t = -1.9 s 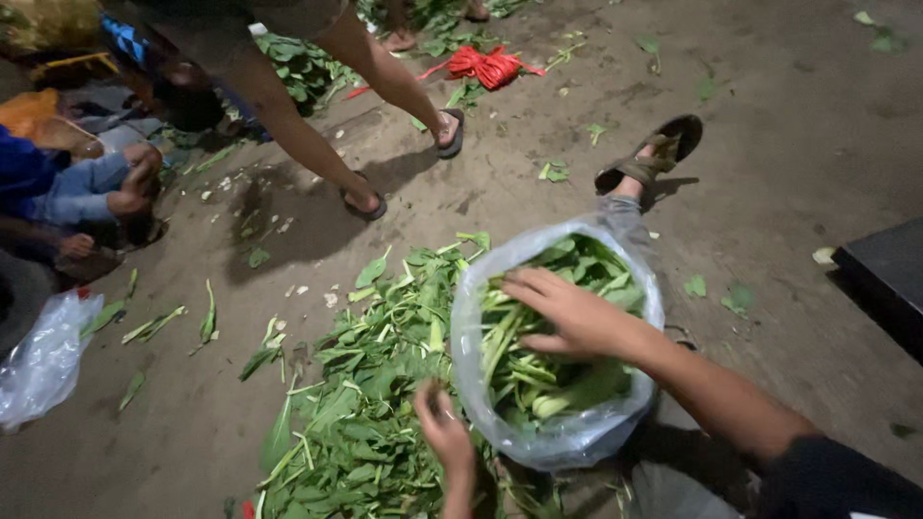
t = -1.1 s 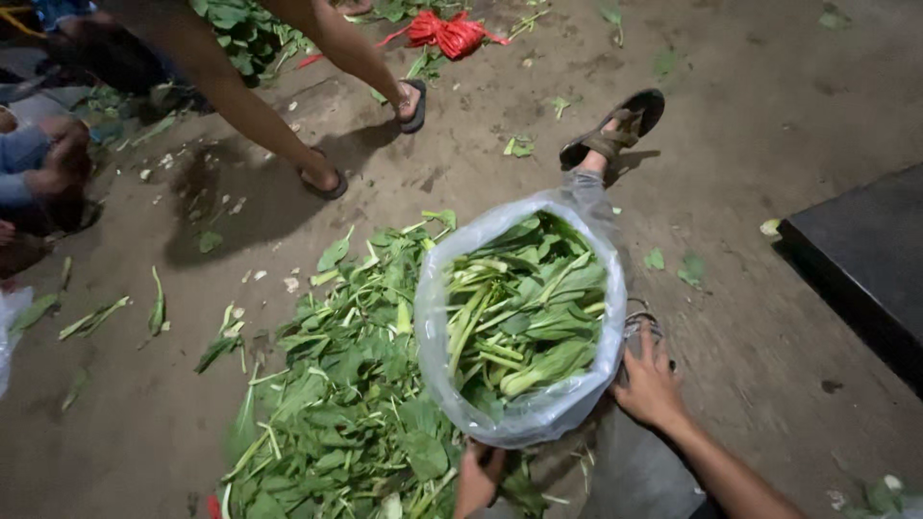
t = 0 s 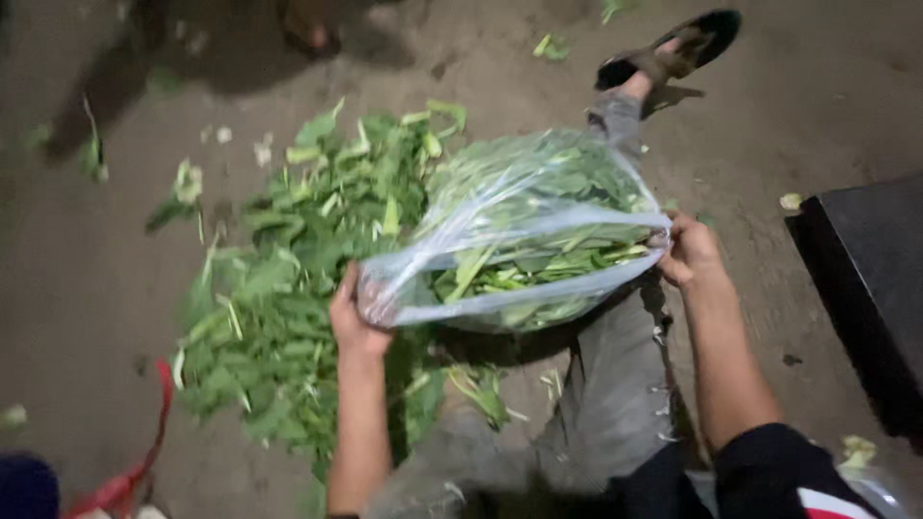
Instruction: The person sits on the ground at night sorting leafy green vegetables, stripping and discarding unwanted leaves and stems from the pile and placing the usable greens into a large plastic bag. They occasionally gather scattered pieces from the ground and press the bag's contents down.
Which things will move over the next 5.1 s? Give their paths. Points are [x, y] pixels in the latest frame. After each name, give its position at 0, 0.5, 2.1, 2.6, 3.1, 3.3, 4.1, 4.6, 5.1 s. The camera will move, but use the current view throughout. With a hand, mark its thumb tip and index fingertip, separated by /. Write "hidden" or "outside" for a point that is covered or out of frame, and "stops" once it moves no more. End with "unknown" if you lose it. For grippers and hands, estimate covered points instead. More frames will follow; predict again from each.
clear plastic bag of greens: [526, 238] [534, 258] [540, 87] [540, 87] [528, 101] [517, 67] [468, 94] [510, 132] [452, 118]
left hand: [355, 270]/[372, 268] [442, 346]/[439, 325] [343, 203]/[329, 175] unknown
right hand: [666, 220]/[653, 206] [644, 293]/[644, 295] outside unknown

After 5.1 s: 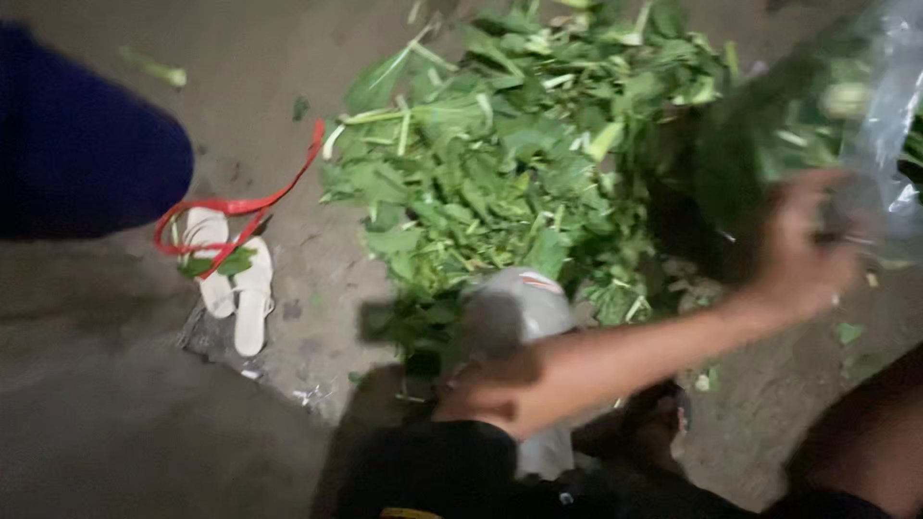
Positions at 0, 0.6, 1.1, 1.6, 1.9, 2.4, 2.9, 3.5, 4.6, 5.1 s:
clear plastic bag of greens: [822, 137] [911, 125] stops
pile of loose green leaves: [519, 159] [522, 161] [547, 146] [570, 142] [551, 144] [524, 149] [577, 240] [639, 318] [713, 381] [713, 381]
green vegetable stalk with pale base: hidden hidden hidden hidden hidden hidden hidden hidden [714, 281] [857, 290]
left hand: [837, 222]/[811, 186] [869, 311]/[846, 257] [845, 311]/[836, 265] [784, 294]/[822, 238] [406, 134]/[364, 137] [444, 125]/[395, 115] [529, 259]/[526, 233] [634, 131]/[642, 111] [741, 277]/[735, 271] [882, 303]/[921, 258]
right hand: [746, 186]/[775, 149] [665, 293]/[691, 253] [490, 267]/[473, 225] [599, 322]/[590, 282] [604, 152]/[620, 131] [584, 17]/[613, 5] [555, 249]/[545, 211] [676, 313]/[683, 296] [727, 289]/[744, 270] [838, 315]/[877, 282]

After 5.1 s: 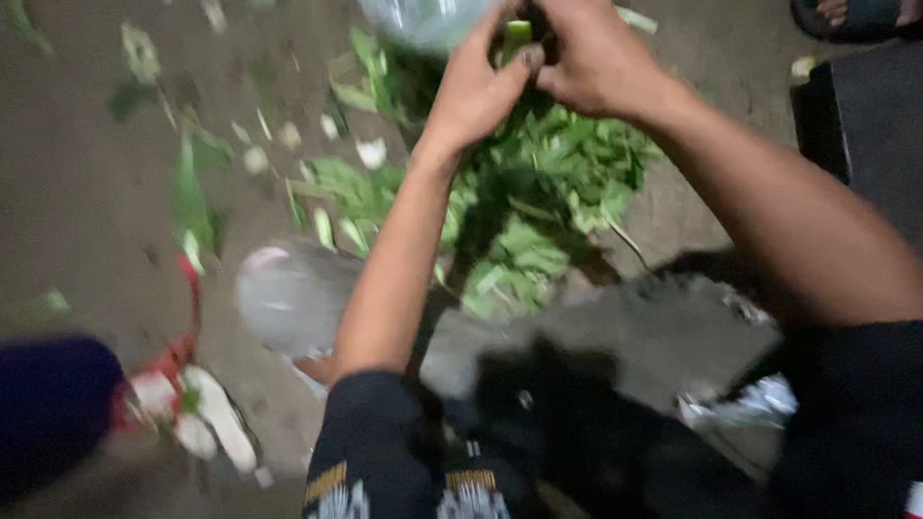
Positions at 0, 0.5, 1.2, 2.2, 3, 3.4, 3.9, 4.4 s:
pile of loose green leaves: [519, 202] [519, 202] [519, 202] [519, 202] [519, 202] [530, 187] [519, 180] [535, 172]
green vegetable stalk with pale base: [516, 50] [465, 75] [455, 28] [426, 93] [512, 103] [462, 91] [489, 92] [457, 74]
large green leaf: hidden [485, 44] outside [559, 201] [551, 245] hidden hidden hidden
left hand: [536, 44]/outside outside outside [436, 85]/[464, 68] [527, 139]/[529, 89] [489, 95]/[490, 95] [507, 112]/[511, 99] [482, 83]/[487, 69]
right hand: [526, 79]/[518, 33] [544, 143]/[522, 103] [569, 17]/[563, 1] [547, 176]/[543, 144] [533, 263]/[514, 218] [576, 208]/[516, 164] [553, 177]/[533, 172] [575, 105]/[585, 91]

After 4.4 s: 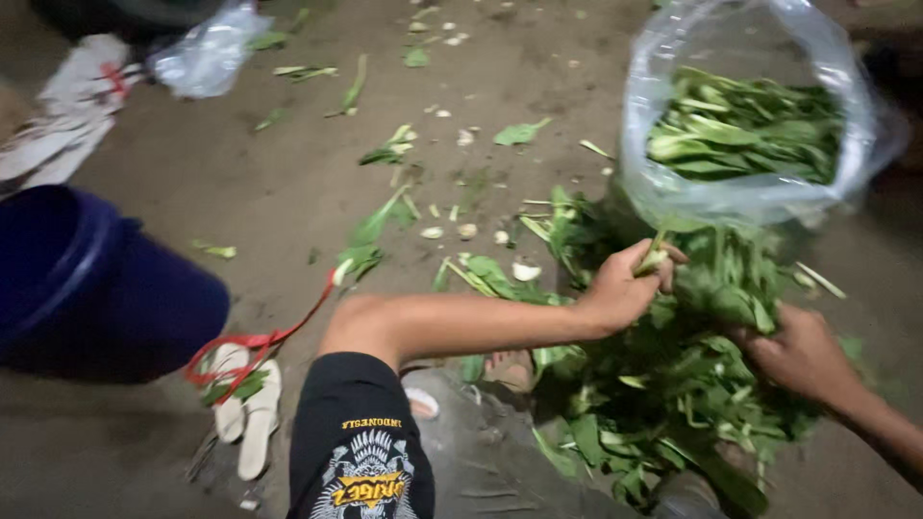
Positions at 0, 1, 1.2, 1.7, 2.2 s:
pile of loose green leaves: [671, 375] [665, 370] [662, 384] [671, 385] [701, 372]
green vegetable stalk with pale base: [653, 257] [648, 385] [592, 367] [598, 364] [621, 354]
left hand: [675, 272]/[680, 265] [652, 423]/[658, 405] [608, 386]/[613, 387] [612, 391]/[619, 382] [644, 400]/[654, 357]
right hand: [744, 333]/[757, 327] [839, 330]/[828, 311] [862, 357]/[895, 344] [667, 460]/[625, 436] [663, 419]/[666, 406]

